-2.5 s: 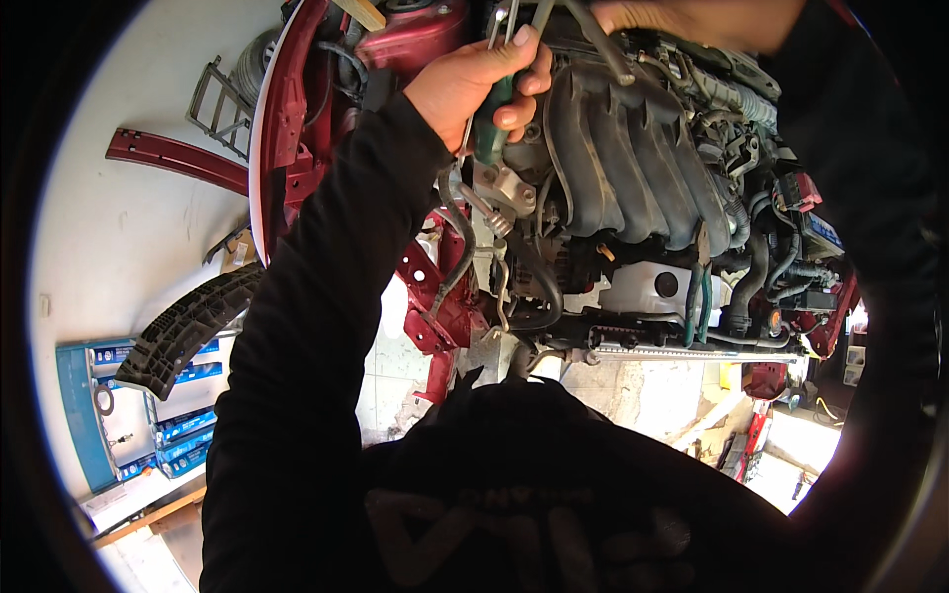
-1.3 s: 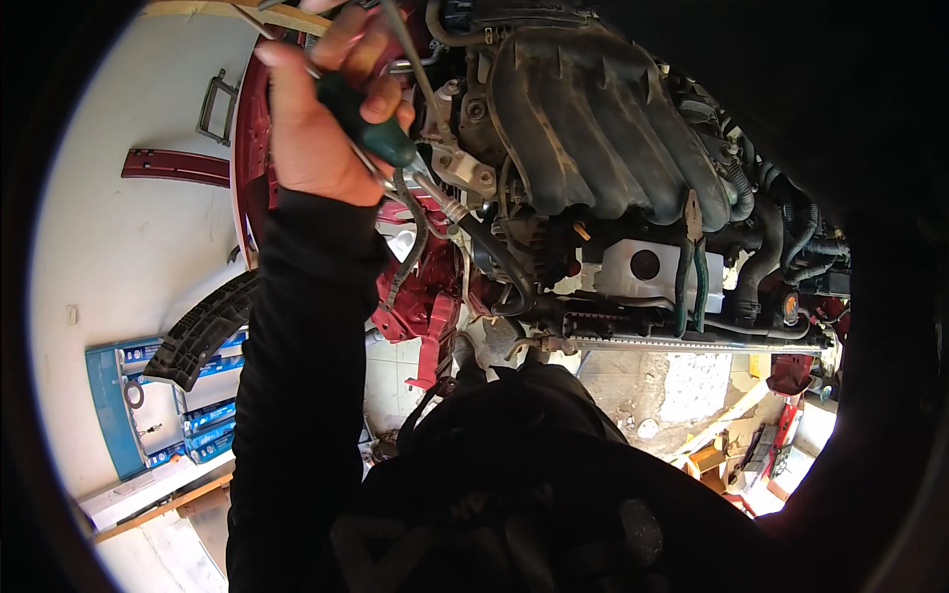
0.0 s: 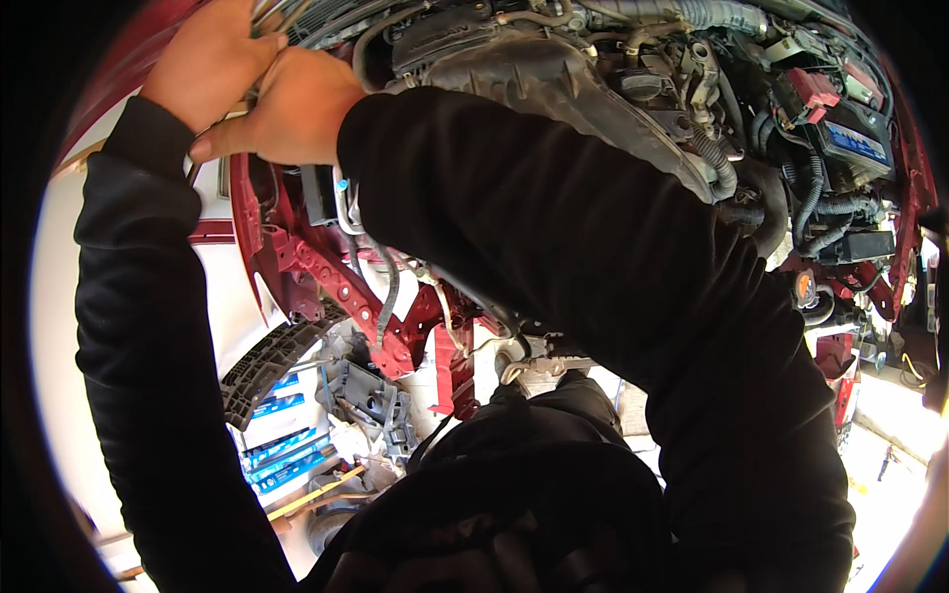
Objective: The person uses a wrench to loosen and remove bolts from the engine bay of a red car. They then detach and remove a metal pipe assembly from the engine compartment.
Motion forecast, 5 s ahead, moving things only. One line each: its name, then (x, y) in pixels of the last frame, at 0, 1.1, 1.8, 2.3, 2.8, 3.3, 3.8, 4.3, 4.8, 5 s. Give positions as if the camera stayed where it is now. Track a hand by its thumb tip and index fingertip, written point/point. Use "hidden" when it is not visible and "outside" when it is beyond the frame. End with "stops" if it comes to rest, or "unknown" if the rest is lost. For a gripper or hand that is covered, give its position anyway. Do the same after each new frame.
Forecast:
long metal T-handle socket wrench: (274, 21) (309, 56) (216, 181) (290, 177) (230, 211) (297, 151) (277, 143) (286, 181) (275, 173) (285, 168)
green-handled screwdriver and silver spanner bunch: (237, 74) (191, 157) (175, 207) (279, 114) (201, 196) (239, 154) (381, 299) (385, 297) (363, 328) (402, 326)
curved black rubber hose with metal end: (391, 276) (391, 276) (391, 276) (391, 276) (391, 276) (391, 276) (391, 276) (391, 276) (391, 276) (398, 257)
left hand: (285, 36)/(274, 31) (219, 141)/(221, 148) (188, 178)/(216, 195) (256, 45)/(265, 81) (189, 183)/(240, 193) (249, 140)/(274, 154) (373, 241)/(393, 224) (379, 243)/(401, 225) (383, 350)/(375, 338) (410, 352)/(397, 332)
right hand: (222, 162)/(249, 121) (286, 63)/(316, 81) (187, 155)/(178, 109) (198, 172)/(201, 146) (210, 198)/(206, 162) (241, 120)/(278, 93) (277, 94)/(254, 115) (262, 142)/(261, 116) (240, 132)/(245, 126) (239, 121)/(247, 111)

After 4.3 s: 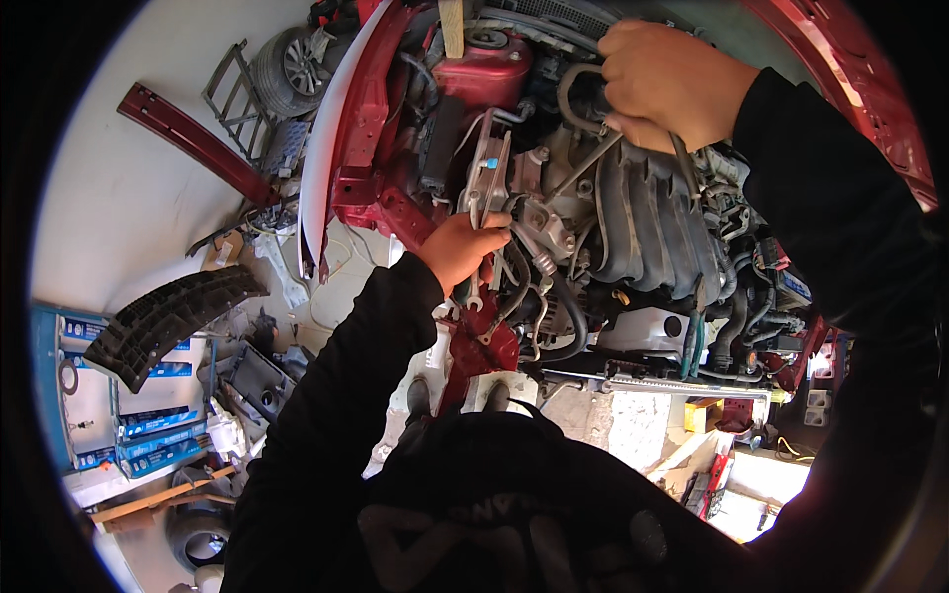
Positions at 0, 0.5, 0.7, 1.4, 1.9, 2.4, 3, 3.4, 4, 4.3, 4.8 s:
green-handled screwdriver and silver spanner bunch: (469, 289) (446, 312) (487, 323) (371, 205) (381, 203) (395, 209) (380, 216) (391, 208) (400, 203) (404, 194) (394, 202)
curved black rubber hose with metal end: (519, 264) (519, 264) (519, 257) (458, 238) (465, 244) (461, 239) (460, 243) (461, 241) stops
left hand: (504, 236)/(512, 228) (470, 342)/(456, 327) (493, 351)/(473, 328) (395, 217)/(387, 207) (407, 215)/(404, 204) (414, 232)/(399, 222) (402, 242)/(385, 235) (419, 230)/(392, 222) (425, 226)/(397, 225) (428, 219)/(395, 214) (423, 228)/(396, 218)
right hand: (621, 114)/(647, 104) (625, 90)/(626, 89) (617, 77)/(621, 76) (609, 55)/(619, 55) (607, 53)/(618, 56) (601, 51)/(610, 53) (615, 54)/(616, 50) (611, 61)/(623, 65) (595, 62)/(604, 61) (597, 62)/(605, 63) (602, 70)/(612, 67)

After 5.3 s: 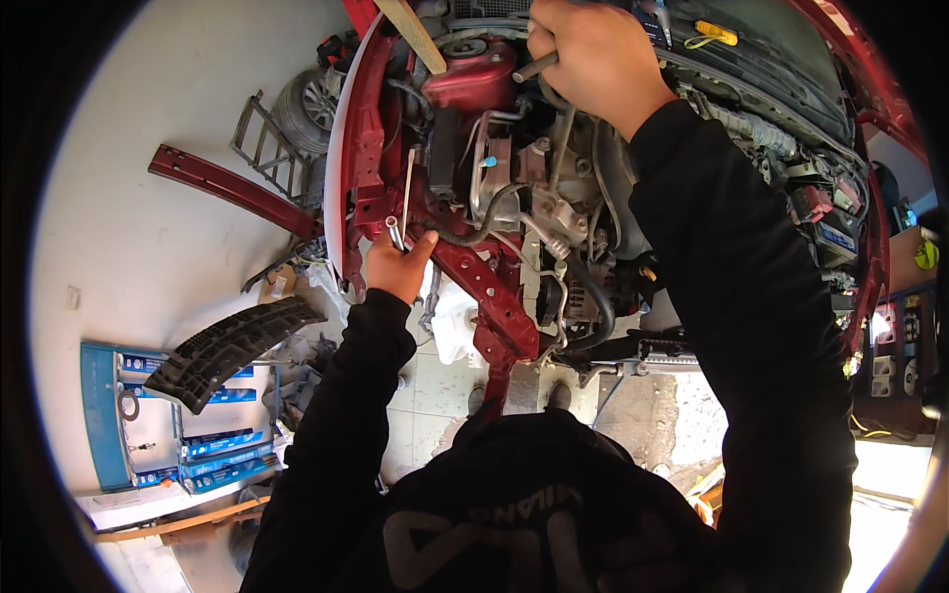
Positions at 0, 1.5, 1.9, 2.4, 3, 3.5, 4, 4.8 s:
long metal T-handle socket wrench: (566, 126) (575, 124) (573, 123) (469, 9) outside (488, 21) (569, 127) (586, 113)
green-handled screwdriver and silver spanner bunch: (399, 230) (412, 459) (409, 469) (409, 487) (417, 489) (424, 489) (438, 462) (410, 461)
left hand: (431, 239)/(411, 247) (424, 459)/(419, 463) (420, 477)/(409, 477) (414, 502)/(406, 500) (423, 504)/(414, 509) (428, 498)/(421, 501) (447, 472)/(440, 474) (416, 471)/(413, 480)
right hand: (542, 36)/(561, 37) (533, 53)/(555, 40) (535, 58)/(550, 48) (536, 33)/(531, 13) (568, 31)/(563, 22) (555, 43)/(553, 32) (556, 50)/(557, 35) (595, 35)/(589, 2)

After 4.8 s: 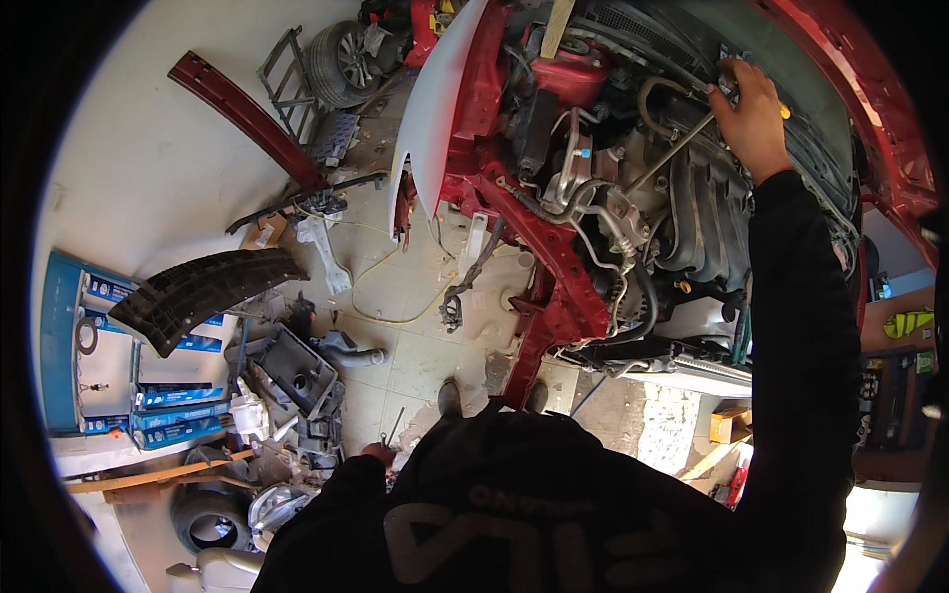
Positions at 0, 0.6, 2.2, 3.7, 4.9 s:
curved black rubber hose with metal end: (562, 216) (562, 216) (567, 205) (575, 199) (629, 161)
right hand: (716, 85)/(720, 59) (724, 90)/(738, 61) (554, 209)/(568, 206) (560, 204)/(565, 198) (640, 165)/(625, 172)

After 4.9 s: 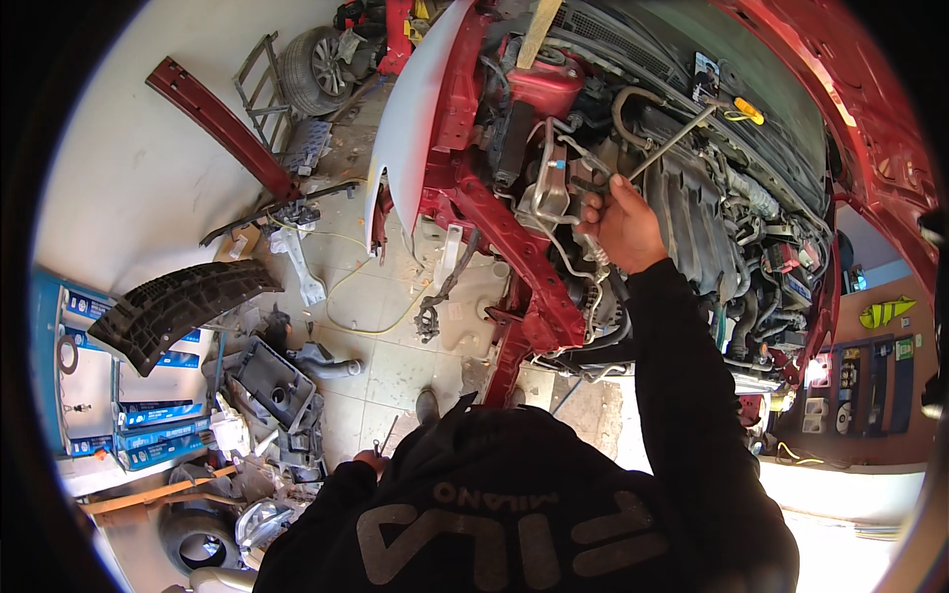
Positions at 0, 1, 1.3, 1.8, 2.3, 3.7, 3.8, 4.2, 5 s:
green-handled screwdriver and silver spanner bunch: (381, 448) (379, 448) (398, 445) (400, 450) (417, 458) (410, 469) (413, 471) (403, 442) (549, 428)
curved black rubber hose with metal end: (605, 173) (588, 223) (588, 221) (584, 220) (572, 213) hidden hidden hidden (555, 223)
left hand: (388, 458)/(379, 463) (387, 460)/(373, 465) (405, 455)/(392, 463) (407, 461)/(395, 469) (422, 468)/(414, 476) (415, 476)/(414, 482) (417, 477)/(416, 483) (406, 449)/(402, 455) (595, 409)/(586, 409)
right hand: (615, 176)/(600, 183) (603, 262)/(606, 245) (606, 263)/(606, 248) (603, 268)/(597, 258) (578, 247)/(581, 235) (593, 271)/(581, 262) (596, 273)/(582, 261) (592, 271)/(576, 254) (550, 448)/(546, 411)

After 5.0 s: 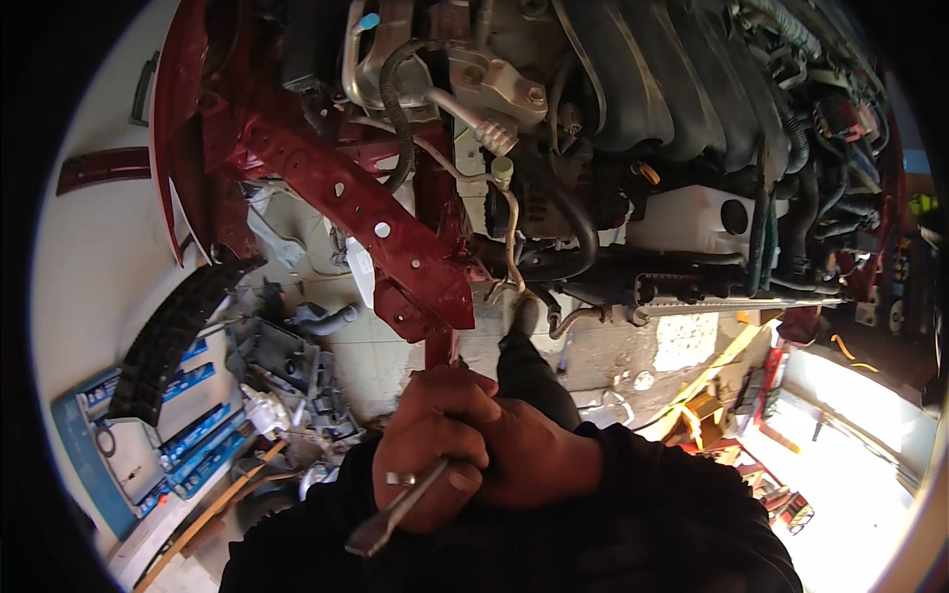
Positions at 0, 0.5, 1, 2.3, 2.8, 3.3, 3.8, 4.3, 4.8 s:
green-handled screwdriver and silver spanner bunch: (423, 483) (516, 446) (544, 430) (484, 320) (488, 288) (492, 304) (490, 341) (559, 427) (591, 500)
left hand: (472, 478)/(478, 455) (340, 304)/(371, 226) (379, 160)/(358, 169) (502, 189)/(472, 184) (500, 185)/(477, 172) (499, 185)/(474, 172) (497, 185)/(474, 171) (492, 181)/(470, 166) (427, 107)/(419, 99)
right hand: (458, 482)/(442, 433) (533, 443)/(520, 416) (567, 428)/(560, 402) (471, 341)/(482, 340) (466, 305)/(479, 304) (473, 315)/(485, 304) (474, 356)/(485, 341) (543, 441)/(553, 443) (586, 496)/(573, 502)

